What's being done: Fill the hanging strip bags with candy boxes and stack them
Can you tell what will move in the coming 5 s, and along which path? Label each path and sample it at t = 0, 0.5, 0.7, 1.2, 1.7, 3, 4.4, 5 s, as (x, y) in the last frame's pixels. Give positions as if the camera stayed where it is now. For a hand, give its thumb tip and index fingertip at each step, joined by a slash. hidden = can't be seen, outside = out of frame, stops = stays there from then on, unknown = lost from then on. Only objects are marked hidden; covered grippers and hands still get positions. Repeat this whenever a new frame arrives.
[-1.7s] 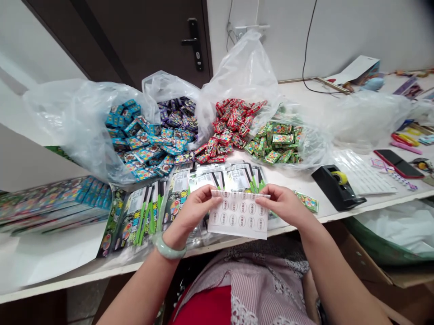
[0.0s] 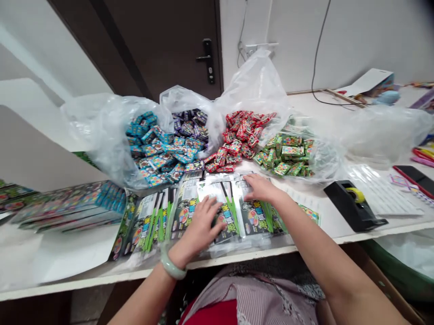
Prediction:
black and green printed packaging bag: (252, 209) (242, 216) (240, 215) (234, 223) (197, 233) (210, 272) (202, 274) (230, 254)
left hand: (221, 219)/(221, 204) (221, 225)/(223, 207) (231, 209)/(232, 194) (230, 208)/(235, 191) (211, 199)/(216, 194) (213, 235)/(214, 216) (216, 237)/(215, 235) (215, 224)/(217, 227)
right hand: (245, 198)/(242, 180) (247, 188)/(250, 185) (256, 181)/(267, 183) (253, 204)/(242, 202) (236, 206)/(236, 183) (240, 231)/(240, 214) (235, 236)/(233, 235) (285, 196)/(281, 193)

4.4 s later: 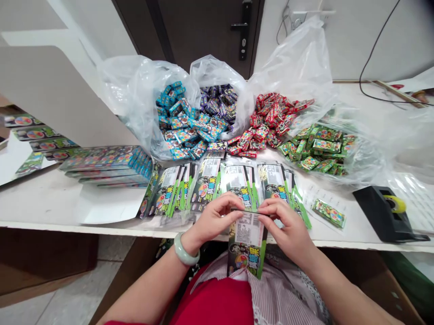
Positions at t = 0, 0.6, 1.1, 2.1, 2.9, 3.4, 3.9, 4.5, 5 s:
black and green printed packaging bag: (247, 244) (251, 234) (257, 233) (254, 243) (250, 239) (229, 193) (224, 186) (237, 187) (235, 181)
green candy box: hidden hidden hidden hidden hidden (325, 141) (335, 139) (279, 179) (274, 185)
left hand: (243, 215)/(242, 213) (242, 203)/(242, 206) (246, 201)/(245, 203) (253, 210)/(251, 211) (254, 211)/(249, 208) (212, 168)/(208, 163) (205, 183)/(199, 176) (231, 198)/(237, 176) (229, 197)/(231, 169)
right hand: (262, 217)/(260, 216) (314, 189)/(309, 187) (345, 205)/(345, 205) (279, 208)/(281, 214) (253, 206)/(257, 206) (315, 150)/(312, 147) (323, 147)/(321, 145) (293, 183)/(287, 172) (277, 203)/(269, 174)

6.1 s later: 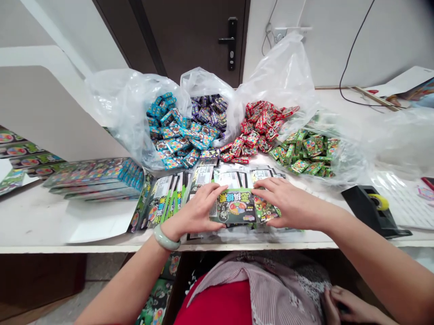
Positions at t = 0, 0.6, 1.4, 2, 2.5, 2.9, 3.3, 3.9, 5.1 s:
black and green printed packaging bag: (232, 206) (233, 206) (227, 192) (192, 181) (212, 187) (221, 192) (226, 198) (226, 197) (191, 183)
red candy box: hidden hidden hidden (240, 146) (276, 191) (280, 182) (258, 198) (257, 193) hidden
left hand: (223, 225)/(228, 186) (225, 229)/(230, 189) (221, 211)/(218, 180) (194, 196)/(185, 168) (211, 203)/(207, 173) (217, 211)/(218, 178) (220, 218)/(222, 181) (218, 220)/(221, 182) (193, 204)/(184, 171)
right hand: (269, 217)/(249, 195) (260, 222)/(248, 189) (241, 197)/(239, 187) (243, 144)/(245, 140) (268, 172)/(267, 167) (276, 196)/(274, 174) (264, 210)/(249, 189) (261, 206)/(248, 184) (225, 156)/(226, 153)

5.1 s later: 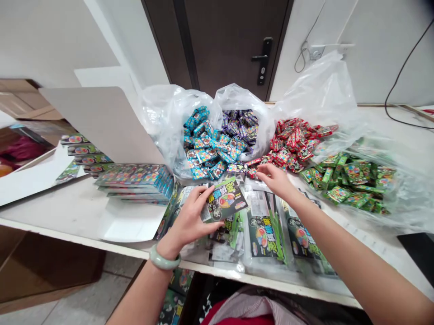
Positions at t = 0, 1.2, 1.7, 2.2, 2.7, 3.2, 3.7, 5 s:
black and green printed packaging bag: (223, 200) (231, 212) (245, 221) (244, 221) (228, 208) (212, 203) (220, 208) (241, 230)
purple candy box: hidden (280, 197) (276, 206) (277, 221) hidden hidden hidden hidden
blue candy box: hidden hidden hidden hidden (235, 167) (234, 148) (257, 204) (279, 237)
left hand: (222, 222)/(218, 187) (227, 232)/(229, 196) (237, 245)/(242, 203) (236, 243)/(240, 201) (225, 231)/(223, 193) (208, 224)/(204, 191) (216, 226)/(214, 194) (232, 253)/(238, 211)
right hand: (257, 173)/(257, 170) (280, 210)/(277, 183) (284, 221)/(264, 196) (278, 237)/(262, 207) (258, 186)/(248, 183) (233, 151)/(235, 149) (264, 207)/(263, 204) (291, 249)/(266, 227)

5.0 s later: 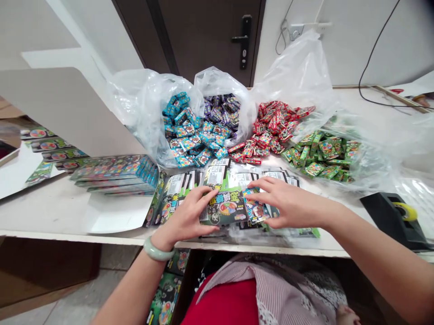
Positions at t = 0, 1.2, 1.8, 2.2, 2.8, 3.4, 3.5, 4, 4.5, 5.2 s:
black and green printed packaging bag: (224, 207) (232, 199) (255, 250) (252, 261) (248, 257) (246, 257) (247, 256) (246, 256) (244, 258) (244, 254)
blue candy box: (254, 206) (255, 192) (251, 208) (248, 220) (248, 220) (246, 220) (247, 219) (244, 220) (242, 223) hidden
left hand: (217, 228)/(220, 190) (224, 222)/(220, 185) (249, 227)/(240, 212) (246, 239)/(241, 215) (239, 241)/(237, 220) (235, 220)/(234, 226) (236, 219)/(234, 220) (240, 215)/(236, 218) (239, 220)/(235, 221) (241, 225)/(245, 220)
right hand: (266, 217)/(245, 201) (252, 217)/(250, 186) (264, 220)/(257, 211) (259, 231)/(254, 226) (261, 223)/(259, 212) (261, 220)/(261, 226) (262, 218)/(261, 214) (251, 217)/(252, 218) (250, 220)/(254, 226) (251, 212)/(251, 215)

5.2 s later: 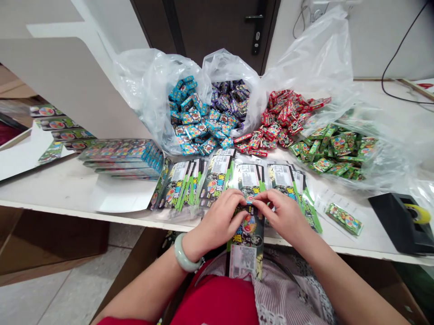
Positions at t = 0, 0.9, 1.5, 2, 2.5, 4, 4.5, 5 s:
black and green printed packaging bag: (245, 241) (248, 246) (248, 229) (252, 236) (257, 243) (253, 240) (256, 243) (253, 245)
right hand: (255, 202)/(254, 204) (263, 215)/(258, 212) (250, 207)/(254, 208) unknown

